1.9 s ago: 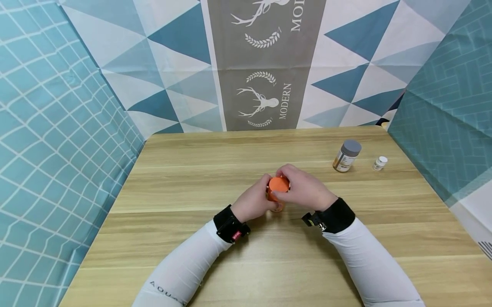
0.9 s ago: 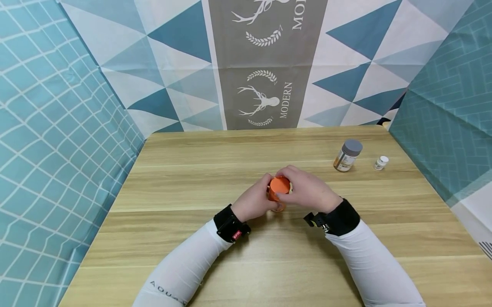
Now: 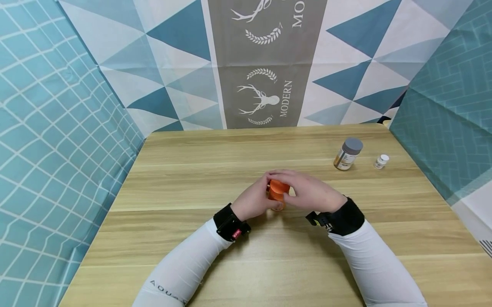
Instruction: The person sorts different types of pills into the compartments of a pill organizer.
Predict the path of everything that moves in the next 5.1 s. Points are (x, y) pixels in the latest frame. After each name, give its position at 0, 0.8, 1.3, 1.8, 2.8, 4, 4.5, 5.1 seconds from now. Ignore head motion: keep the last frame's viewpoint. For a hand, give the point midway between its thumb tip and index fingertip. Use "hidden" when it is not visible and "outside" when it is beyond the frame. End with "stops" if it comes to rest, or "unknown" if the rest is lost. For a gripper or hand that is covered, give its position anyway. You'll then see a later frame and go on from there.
orange pill bottle: (278, 199) (277, 199) (276, 197) (277, 198) (277, 198) (326, 193) (372, 172) (364, 160)
orange bottle cap: (280, 186) (279, 185) (279, 186) (279, 184) (280, 186) (334, 178) (382, 158) (372, 147)
left hand: (278, 193) (277, 196) (277, 196) (277, 197) (277, 196) (267, 187) (257, 188) (254, 186)
right hand: (271, 187) (269, 185) (270, 188) (270, 187) (272, 189) (322, 182) (372, 158) (366, 144)

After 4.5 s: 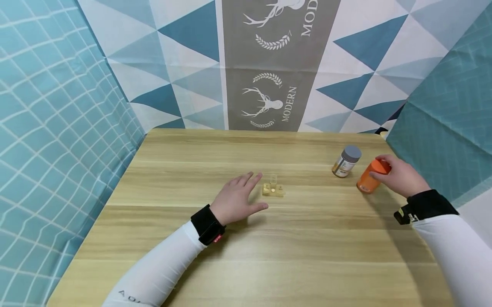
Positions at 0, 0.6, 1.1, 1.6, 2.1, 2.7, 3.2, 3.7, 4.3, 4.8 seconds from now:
orange pill bottle: (371, 179) (362, 167) stops
orange bottle cap: (381, 166) (372, 155) stops
right hand: (371, 166) (366, 152) (347, 159) (278, 177) (270, 184) (268, 192) (271, 192) (277, 194) (278, 187) (280, 179)

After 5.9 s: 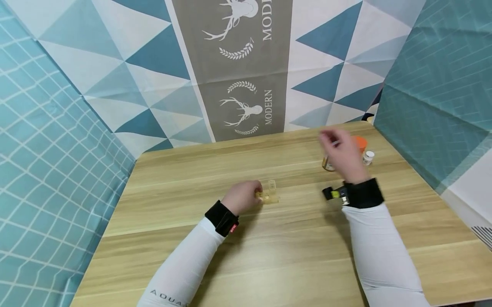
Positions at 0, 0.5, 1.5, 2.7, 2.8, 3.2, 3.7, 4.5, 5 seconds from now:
clear yellow pill organizer: (268, 197) (258, 196) stops
small white pill bottle: (367, 159) (367, 159) (326, 135) (259, 191) stops
small white bottle cap: (370, 154) (360, 148) (333, 131) (258, 185) (258, 185) (256, 186) (259, 186) (267, 175) (347, 178)
left hand: (257, 199) (254, 194) (255, 189) (258, 192) stops
right hand: (317, 136) (373, 146) (325, 132) (251, 190) (251, 191) (249, 188) (250, 192) (263, 178) (346, 183)

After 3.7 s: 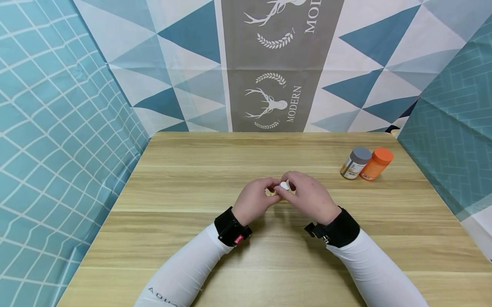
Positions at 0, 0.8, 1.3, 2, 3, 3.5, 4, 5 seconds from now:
small white pill bottle: (281, 189) (282, 189) (280, 188) (279, 189) (283, 190) (285, 191) (297, 188) (295, 193)
small white bottle cap: (285, 185) (296, 175) (372, 189) (371, 191) stops
right hand: (274, 190) (290, 178) (369, 193) (371, 197) (295, 189) (280, 191) (289, 188) (287, 196)

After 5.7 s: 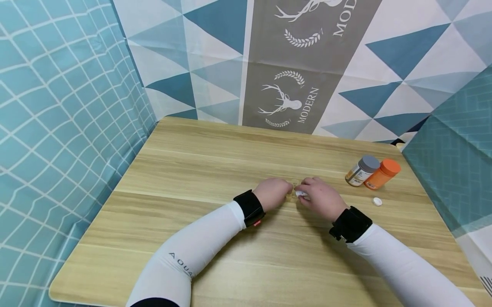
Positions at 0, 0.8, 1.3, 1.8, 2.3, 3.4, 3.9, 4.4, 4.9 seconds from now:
clear yellow pill organizer: (291, 194) (291, 195) (290, 195) (291, 196) (294, 198) (302, 195) stops
small white pill bottle: (302, 194) (301, 195) (300, 195) (301, 194) (304, 195) (302, 213) stops
left hand: (281, 197) (282, 196) (282, 195) (282, 196) (282, 196) (286, 187) (287, 184) (301, 202) (299, 217)
right hand: (294, 195) (294, 195) (293, 196) (294, 195) (295, 194) (295, 214) (292, 215) (332, 200) (371, 195)

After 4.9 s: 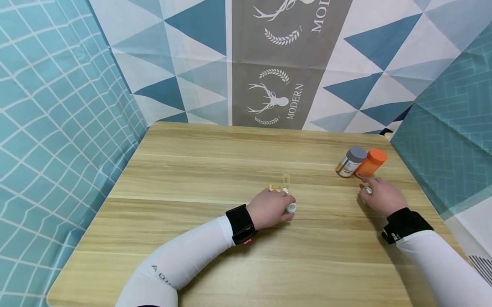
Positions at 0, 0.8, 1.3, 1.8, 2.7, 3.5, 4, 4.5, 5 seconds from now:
small white pill bottle: (291, 208) (288, 208) (282, 196) (277, 188) (281, 192) (282, 192) (284, 194) (284, 193) (325, 196)
small white bottle cap: (368, 190) (361, 189) (303, 182) (279, 181) (284, 187) (287, 188) (288, 191) (287, 191) (331, 191)
left hand: (289, 212) (282, 212) (280, 201) (274, 194) (280, 195) (283, 195) (283, 196) (283, 198) (266, 192)
right hand: (360, 186) (352, 191) (300, 184) (276, 186) (278, 189) (282, 193) (284, 193) (283, 195) (327, 195)

